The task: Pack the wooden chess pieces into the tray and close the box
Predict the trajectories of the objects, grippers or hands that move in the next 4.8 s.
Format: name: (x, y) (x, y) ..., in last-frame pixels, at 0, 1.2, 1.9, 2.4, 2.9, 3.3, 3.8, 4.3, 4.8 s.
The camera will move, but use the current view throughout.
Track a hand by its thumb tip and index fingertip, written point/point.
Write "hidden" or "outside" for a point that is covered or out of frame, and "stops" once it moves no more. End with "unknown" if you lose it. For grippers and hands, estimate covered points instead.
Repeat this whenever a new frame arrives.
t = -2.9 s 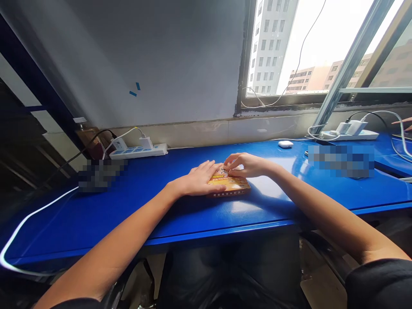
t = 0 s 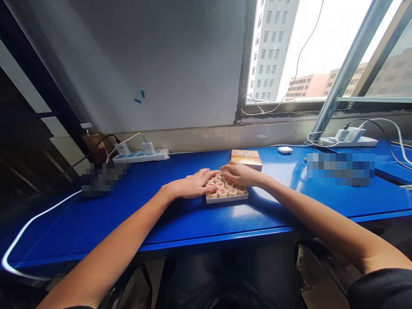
round wooden chess piece: hidden hidden hidden hidden hidden (226, 171) (229, 167) (246, 152) (253, 176)
right hand: (223, 173)/(220, 168) (224, 179)/(219, 170) (223, 179)/(220, 170) (223, 179)/(220, 171) (223, 179)/(219, 172) (228, 175)/(224, 171) (228, 166)/(226, 166) (244, 149)/(244, 154) (234, 163)/(238, 165)

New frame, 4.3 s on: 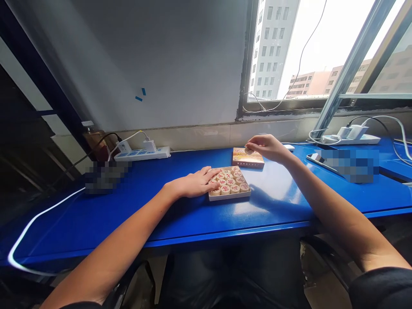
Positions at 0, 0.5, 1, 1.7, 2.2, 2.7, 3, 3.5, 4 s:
tray of wooden chess pieces: (229, 185) (229, 185) (229, 185) (215, 183) (215, 184) (216, 183) (215, 185) stops
round wooden chess piece: (248, 150) (255, 173) (255, 173) (255, 173) (255, 173) (255, 173) (255, 173) hidden hidden
round wooden chess piece: hidden hidden hidden hidden (226, 177) (243, 157) (243, 159) hidden hidden
right hand: (246, 147)/(246, 152) (236, 161)/(240, 164) (234, 166)/(231, 162) (240, 153)/(240, 150) (225, 174)/(223, 171) (234, 156)/(236, 158) (234, 157)/(239, 159) (232, 163)/(238, 167) (223, 176)/(222, 175)

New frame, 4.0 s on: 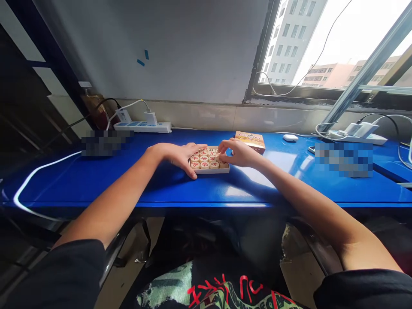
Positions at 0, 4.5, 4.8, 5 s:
round wooden chess piece: (221, 157) (230, 157) stops
round wooden chess piece: hidden (211, 150) (224, 142) (225, 140)
right hand: (221, 155)/(220, 154) (212, 151)/(209, 149) (224, 143)/(223, 140) (225, 141)/(224, 138)

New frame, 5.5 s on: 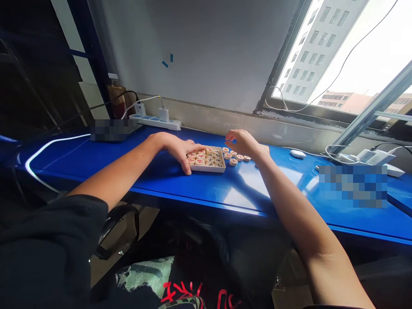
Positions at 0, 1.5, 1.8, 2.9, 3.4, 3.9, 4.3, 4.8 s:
tray of wooden chess pieces: (206, 160) (194, 153) (197, 153) (210, 151) (218, 161) (216, 163) (215, 162) (211, 163)
left hand: (189, 175)/(208, 147) (178, 166)/(193, 142) (181, 168)/(196, 142) (197, 163)/(211, 142) (202, 174)/(214, 138) (198, 176)/(214, 146) (198, 176)/(216, 147) (192, 178)/(212, 149)
right hand: (227, 143)/(226, 141) (225, 146)/(223, 142) (223, 146)/(222, 142) (236, 138)/(234, 135) (218, 147)/(216, 144) (214, 159)/(213, 159) (217, 156)/(214, 150) (236, 149)/(230, 142)

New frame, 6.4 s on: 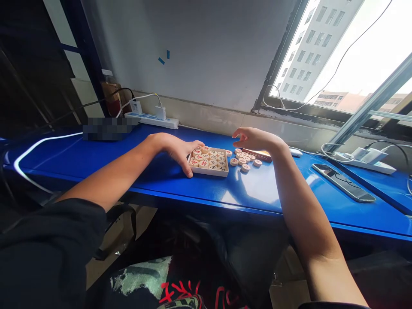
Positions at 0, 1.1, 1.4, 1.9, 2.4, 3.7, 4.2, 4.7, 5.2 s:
round wooden chess piece: hidden hidden hidden hidden hidden hidden (206, 157) (222, 145) (228, 152)
right hand: (235, 145)/(233, 139) (235, 147)/(232, 139) (233, 149)/(230, 142) (235, 159)/(227, 151) (234, 152)/(227, 145) (209, 158)/(209, 154) (204, 163)/(206, 157) (223, 147)/(219, 142) (232, 152)/(226, 142)

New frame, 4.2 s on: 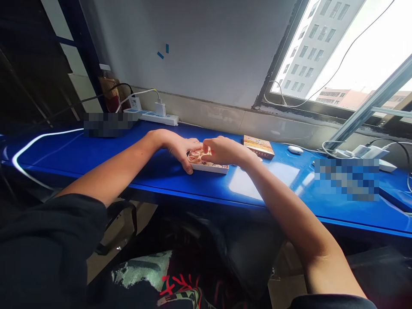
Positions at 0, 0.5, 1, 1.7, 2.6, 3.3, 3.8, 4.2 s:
round wooden chess piece: (206, 154) (222, 142) (228, 150) hidden hidden hidden hidden hidden
round wooden chess piece: hidden hidden hidden hidden hidden (192, 158) (201, 145) (230, 131)
right hand: (203, 161)/(206, 154) (223, 145)/(219, 139) (232, 149)/(226, 140) (227, 150)/(223, 143) (201, 159)/(189, 155) (195, 163)/(191, 159) (203, 150)/(201, 144) (231, 135)/(229, 132)

